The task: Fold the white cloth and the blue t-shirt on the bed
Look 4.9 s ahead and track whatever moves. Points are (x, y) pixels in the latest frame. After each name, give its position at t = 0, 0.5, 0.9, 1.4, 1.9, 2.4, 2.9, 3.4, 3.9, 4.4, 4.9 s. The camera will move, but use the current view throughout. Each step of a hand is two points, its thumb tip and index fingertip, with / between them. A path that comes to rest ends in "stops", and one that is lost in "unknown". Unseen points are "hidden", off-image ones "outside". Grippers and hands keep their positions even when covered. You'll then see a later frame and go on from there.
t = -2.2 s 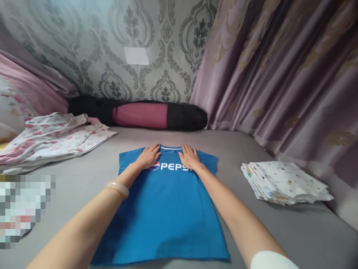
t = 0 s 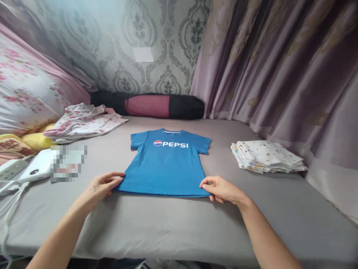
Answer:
right hand: (200, 186)/(199, 188) (205, 151)/(207, 155) (203, 149)/(205, 146) (210, 148)/(206, 146) (183, 162)/(187, 153) (175, 150)/(178, 144) (180, 133)/(184, 130) (155, 140)/(159, 134) (155, 132)/(159, 128) (161, 129)/(164, 127) (187, 139)/(192, 135)

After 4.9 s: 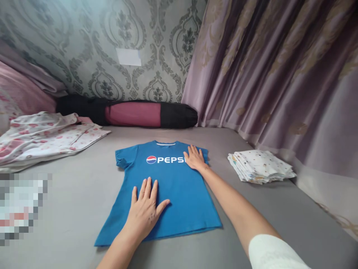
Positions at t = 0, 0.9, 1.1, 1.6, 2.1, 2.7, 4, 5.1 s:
left hand: (169, 201)/(157, 182) (171, 204)/(167, 187) (159, 205)/(157, 187) (119, 208)/(126, 190) (169, 172)/(167, 171) (213, 161)/(205, 158) (181, 149)/(178, 149) (174, 157)/(176, 145)
right hand: (184, 153)/(188, 147) (191, 198)/(185, 183) (192, 199)/(186, 184) (192, 201)/(187, 184) (212, 178)/(207, 178) (204, 190)/(203, 194) (206, 216)/(194, 193) (187, 158)/(185, 152)

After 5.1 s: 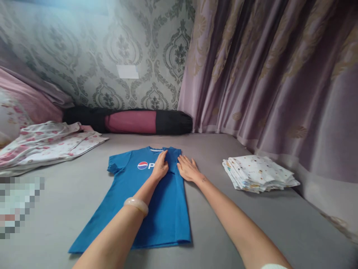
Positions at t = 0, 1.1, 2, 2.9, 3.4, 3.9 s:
right hand: (178, 164)/(178, 157) (173, 164)/(175, 157) (180, 218)/(173, 214) (169, 199)/(174, 182) (177, 163)/(175, 158) (180, 157)/(177, 151)

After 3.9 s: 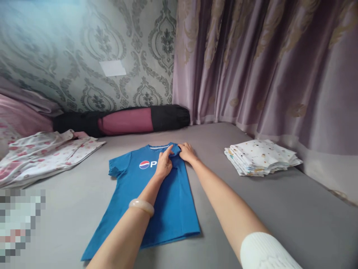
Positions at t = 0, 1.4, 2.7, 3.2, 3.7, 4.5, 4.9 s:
left hand: (168, 162)/(174, 145) (163, 158)/(163, 150) (142, 188)/(133, 179) (141, 191)/(133, 181) (141, 194)/(133, 184) (141, 196)/(135, 186) (139, 194)/(134, 184)
right hand: (182, 151)/(177, 146) (168, 152)/(175, 146) (163, 151)/(170, 145) (167, 159)/(170, 152) (168, 169)/(171, 158) (164, 200)/(167, 182) (163, 196)/(166, 180)

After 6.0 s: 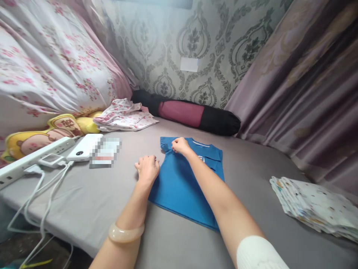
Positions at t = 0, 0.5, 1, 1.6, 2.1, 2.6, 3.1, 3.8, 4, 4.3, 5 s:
blue Pepsi t-shirt: (187, 178) (188, 174) (186, 176) (197, 180) (197, 180) (195, 178) stops
left hand: (157, 161)/(156, 160) (155, 160)/(156, 164) (162, 163)/(160, 170) (180, 170)/(176, 176) (176, 168)/(178, 170) (173, 170)/(182, 165) (177, 173)/(181, 164) (168, 163)/(173, 161) (165, 161)/(169, 159) (160, 158)/(164, 157) (157, 156)/(161, 154)
right hand: (173, 145)/(172, 148) (158, 147)/(162, 142) (172, 139)/(171, 137) (194, 147)/(193, 143) (198, 154)/(197, 153) (187, 140)/(185, 140) (187, 138)/(186, 139) (179, 142)/(184, 139) (179, 143)/(184, 139) (178, 145)/(182, 141) (161, 173)/(167, 160)

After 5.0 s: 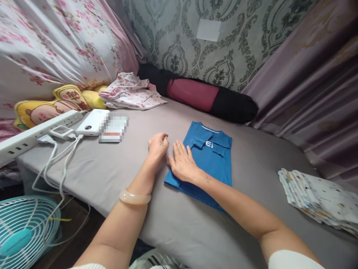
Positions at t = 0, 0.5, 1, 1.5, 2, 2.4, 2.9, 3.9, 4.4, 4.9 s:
left hand: (166, 137)/(169, 136) (166, 138)/(169, 136) (183, 148)/(188, 145) (181, 143)/(184, 142) (179, 142)/(182, 140) (179, 142)/(182, 140) (179, 142)/(181, 140) (180, 143)/(181, 141) (187, 149)/(190, 147) (188, 151)/(191, 149)
right hand: (170, 154)/(175, 143) (164, 170)/(168, 154) (213, 131)/(211, 131) (209, 133)/(210, 131) (197, 129)/(196, 128) (186, 133)/(193, 129) (187, 127)/(193, 123) (188, 131)/(193, 127) (215, 136)/(221, 133) (214, 137)/(215, 135)

